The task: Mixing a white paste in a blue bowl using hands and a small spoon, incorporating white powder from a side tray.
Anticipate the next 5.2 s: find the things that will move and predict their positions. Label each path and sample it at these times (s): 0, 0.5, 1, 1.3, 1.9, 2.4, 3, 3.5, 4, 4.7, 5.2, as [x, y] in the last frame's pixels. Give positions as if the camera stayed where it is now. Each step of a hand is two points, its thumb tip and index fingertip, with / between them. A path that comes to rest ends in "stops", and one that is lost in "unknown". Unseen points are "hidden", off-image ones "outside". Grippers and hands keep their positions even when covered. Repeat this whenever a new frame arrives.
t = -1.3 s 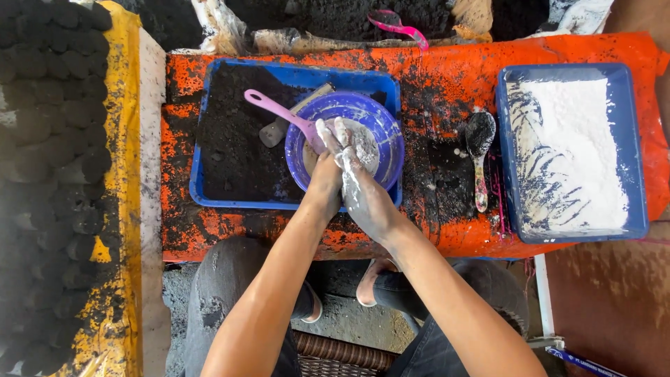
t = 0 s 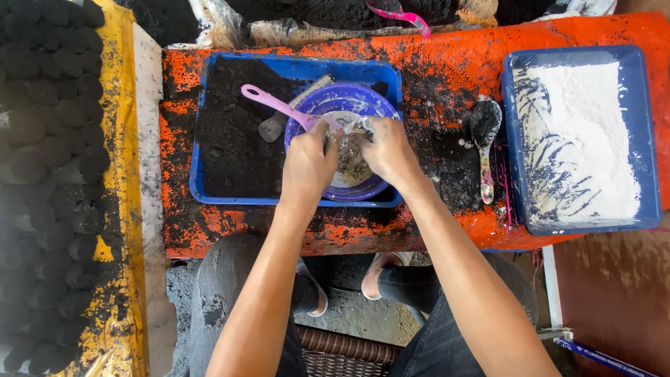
left hand: [338, 134]/[332, 135] [354, 126]/[346, 120] [348, 121]/[346, 125] [348, 121]/[352, 127] [364, 144]/[358, 118] [328, 149]/[320, 136] [346, 135]/[346, 147] [332, 123]/[336, 129] [392, 156]/[384, 140] [294, 116]/[295, 122] [293, 118]/[294, 124]
right hand: [353, 138]/[347, 129] [363, 128]/[365, 100] [352, 128]/[353, 121] [358, 128]/[357, 129] [362, 130]/[359, 131] [362, 118]/[353, 116] [317, 159]/[316, 144] [319, 172]/[332, 140] [366, 133]/[344, 141] [337, 194]/[352, 197] [329, 195]/[348, 204]

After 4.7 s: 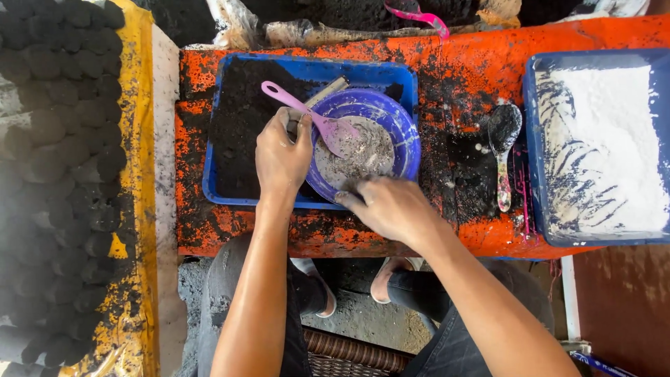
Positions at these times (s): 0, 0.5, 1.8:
left hand: [306, 118]/[307, 123] [305, 119]/[306, 125] [311, 141]/[303, 132]
right hand: [347, 198]/[362, 201] [339, 199]/[358, 208] [332, 202]/[356, 218]

